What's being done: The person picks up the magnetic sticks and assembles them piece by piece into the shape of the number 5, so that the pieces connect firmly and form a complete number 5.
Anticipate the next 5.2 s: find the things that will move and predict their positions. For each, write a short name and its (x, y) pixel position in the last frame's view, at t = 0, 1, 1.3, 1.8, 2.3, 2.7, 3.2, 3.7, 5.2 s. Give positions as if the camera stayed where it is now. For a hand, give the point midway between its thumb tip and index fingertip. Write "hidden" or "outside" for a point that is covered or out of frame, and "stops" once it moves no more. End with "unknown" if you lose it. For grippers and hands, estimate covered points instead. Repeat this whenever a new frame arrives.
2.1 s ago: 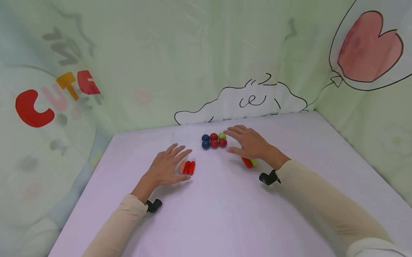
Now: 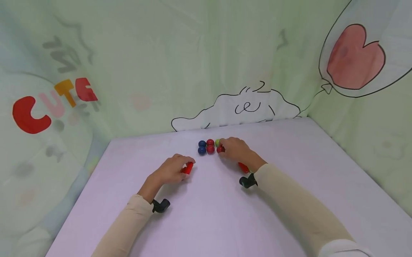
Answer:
red magnetic ball: (220, 149) (225, 156) (225, 159) (227, 160) stops
red magnetic ball: (210, 149) (210, 149) (210, 149) (210, 149) (210, 149) (210, 149) (210, 148) (211, 151) (205, 164)
red magnetic stick: (189, 168) (203, 160) (209, 161) (217, 162) stops
left hand: (201, 169) (213, 162) (217, 164) (223, 163) (223, 158) (219, 148) (222, 149) (223, 152) (216, 166)
right hand: (229, 151) (233, 159) (234, 160) (235, 162) stops

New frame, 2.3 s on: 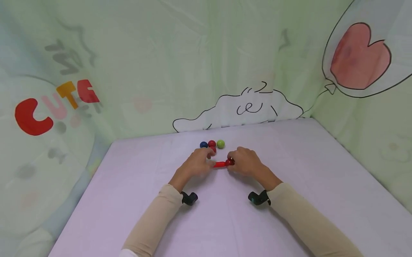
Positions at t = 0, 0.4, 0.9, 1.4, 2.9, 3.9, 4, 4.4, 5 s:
red magnetic ball: (213, 150) (212, 150) (212, 150) (213, 152) (206, 166) stops
left hand: (225, 159) (221, 150) (223, 151) (225, 153) (218, 167) (217, 169) (217, 168) (217, 167) (207, 167)

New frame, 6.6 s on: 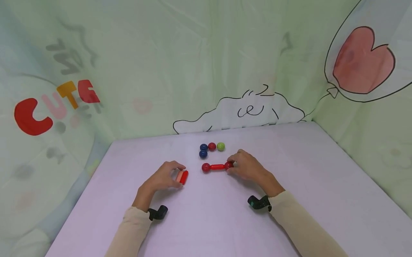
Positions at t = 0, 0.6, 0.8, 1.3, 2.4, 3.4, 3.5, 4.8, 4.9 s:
red magnetic stick: (184, 177) (185, 174) (187, 172) (196, 174) (206, 176) stops
left hand: (194, 178) (196, 174) (197, 172) (207, 174) (217, 176) (217, 172) (217, 171) stops
right hand: (237, 168) (236, 167) (236, 167) (236, 167) (236, 167) (237, 165) (236, 163) (231, 146) (231, 146)

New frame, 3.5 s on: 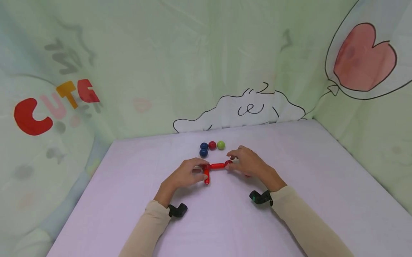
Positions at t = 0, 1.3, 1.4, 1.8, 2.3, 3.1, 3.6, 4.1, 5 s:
lime green magnetic ball: (221, 146) (221, 146) (221, 146) (221, 146) (221, 145) (219, 146) (218, 151) (216, 160) (209, 181)
right hand: (237, 162) (231, 144) (231, 144) (228, 144) (229, 146) (226, 146) (226, 151) (224, 160) (217, 181)

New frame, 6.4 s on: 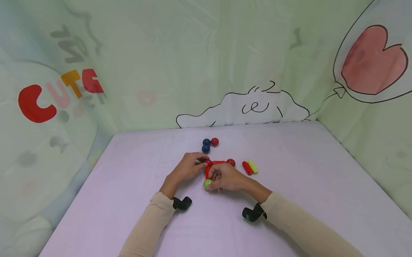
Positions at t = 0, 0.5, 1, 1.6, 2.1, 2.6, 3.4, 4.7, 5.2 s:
red magnetic stick: (247, 168) (247, 168) (247, 168) (247, 168) (247, 168) (245, 167) (236, 168) (220, 180) (220, 181)
left hand: (218, 163) (218, 162) (217, 162) (217, 162) (217, 171) stops
right hand: (218, 183) (217, 183) (223, 176) (241, 171) (255, 166) (253, 169) (245, 171) (231, 181) (231, 183)

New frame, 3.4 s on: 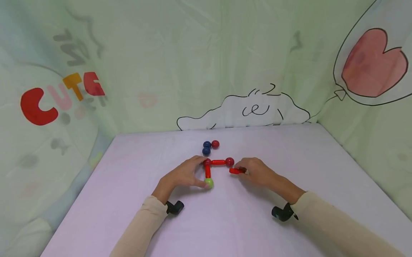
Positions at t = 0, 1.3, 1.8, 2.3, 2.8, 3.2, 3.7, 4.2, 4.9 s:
red magnetic stick: (237, 171) (221, 182) stops
dark blue magnetic ball: (206, 151) (206, 151) (206, 151) (206, 151) (206, 151) (206, 151) (206, 151) (206, 151) (217, 150)
right hand: (245, 173) (231, 184) (231, 185) (231, 184) (235, 172) (235, 160) (227, 151) (217, 151) (224, 153)

